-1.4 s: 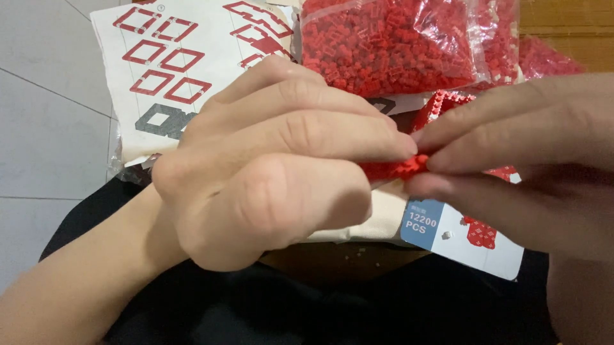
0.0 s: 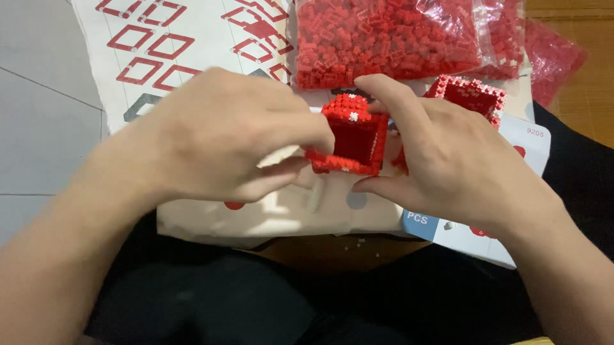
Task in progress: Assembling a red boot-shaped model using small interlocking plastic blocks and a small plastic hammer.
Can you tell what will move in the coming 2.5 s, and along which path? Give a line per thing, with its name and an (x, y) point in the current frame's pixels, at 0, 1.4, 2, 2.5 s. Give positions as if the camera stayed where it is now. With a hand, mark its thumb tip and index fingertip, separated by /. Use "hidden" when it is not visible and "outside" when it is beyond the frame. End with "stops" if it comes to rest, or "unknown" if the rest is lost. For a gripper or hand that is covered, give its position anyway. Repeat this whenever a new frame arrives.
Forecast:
hollow red block boot model: (353, 132) (355, 177) (359, 180) (345, 163)
thin square red block frame: (336, 153) (355, 167) (358, 168) (342, 159)
left hand: (288, 162)/(302, 147) (291, 140)/(310, 131) (292, 140)/(316, 133) (319, 131)/(330, 115)
right hand: (363, 195)/(368, 82) (380, 224)/(374, 113) (384, 222)/(378, 118) (370, 203)/(362, 114)

